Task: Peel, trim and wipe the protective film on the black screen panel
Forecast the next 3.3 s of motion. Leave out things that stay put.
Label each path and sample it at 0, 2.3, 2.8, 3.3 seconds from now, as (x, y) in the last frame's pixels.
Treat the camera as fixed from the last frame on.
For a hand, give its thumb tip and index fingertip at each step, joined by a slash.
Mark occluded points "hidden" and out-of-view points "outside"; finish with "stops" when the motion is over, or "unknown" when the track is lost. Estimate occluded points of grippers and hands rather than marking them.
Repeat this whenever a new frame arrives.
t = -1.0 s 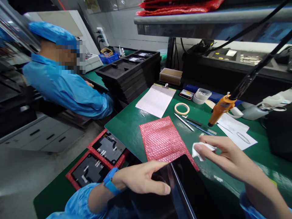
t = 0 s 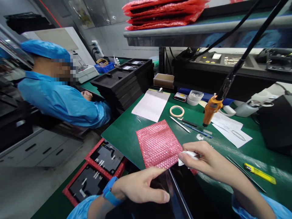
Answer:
black screen panel with film: (167, 200) (151, 183) (159, 170) (147, 162)
white wiping cloth: (187, 158) hidden hidden (206, 155)
left hand: (177, 208)/(178, 195) (159, 190)/(160, 167) (158, 151)/(155, 146) (143, 137)/(140, 137)

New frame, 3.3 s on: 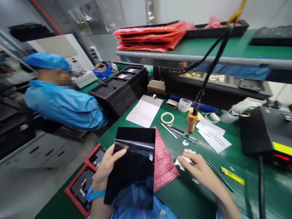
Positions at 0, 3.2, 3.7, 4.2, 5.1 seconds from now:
black screen panel with film: (132, 167) (165, 127) (136, 116) (150, 144) (148, 157)
white wiping cloth: (182, 162) (185, 156) stops
yellow utility knife: (233, 176) hidden (215, 154) (204, 149) (204, 149)
small green and gray eraser block: (193, 139) (193, 139) (193, 139) (195, 143) (204, 163)
left hand: (129, 147)/(129, 145) (152, 132)/(168, 126) (135, 109)/(134, 108) (148, 138)/(172, 129) (137, 158)/(169, 155)

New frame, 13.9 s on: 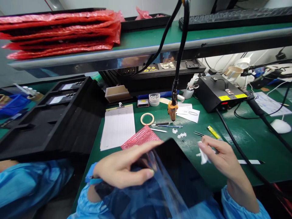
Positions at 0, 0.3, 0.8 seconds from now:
black screen panel with film: (157, 186) (134, 165) (141, 177)
white wiping cloth: (203, 155) (196, 150) hidden
left hand: (152, 174)/(165, 145) (130, 143)/(119, 120) (125, 166)/(123, 140)
right hand: (198, 141)/(209, 158) (190, 141)/(196, 148) (173, 148)/(176, 147)

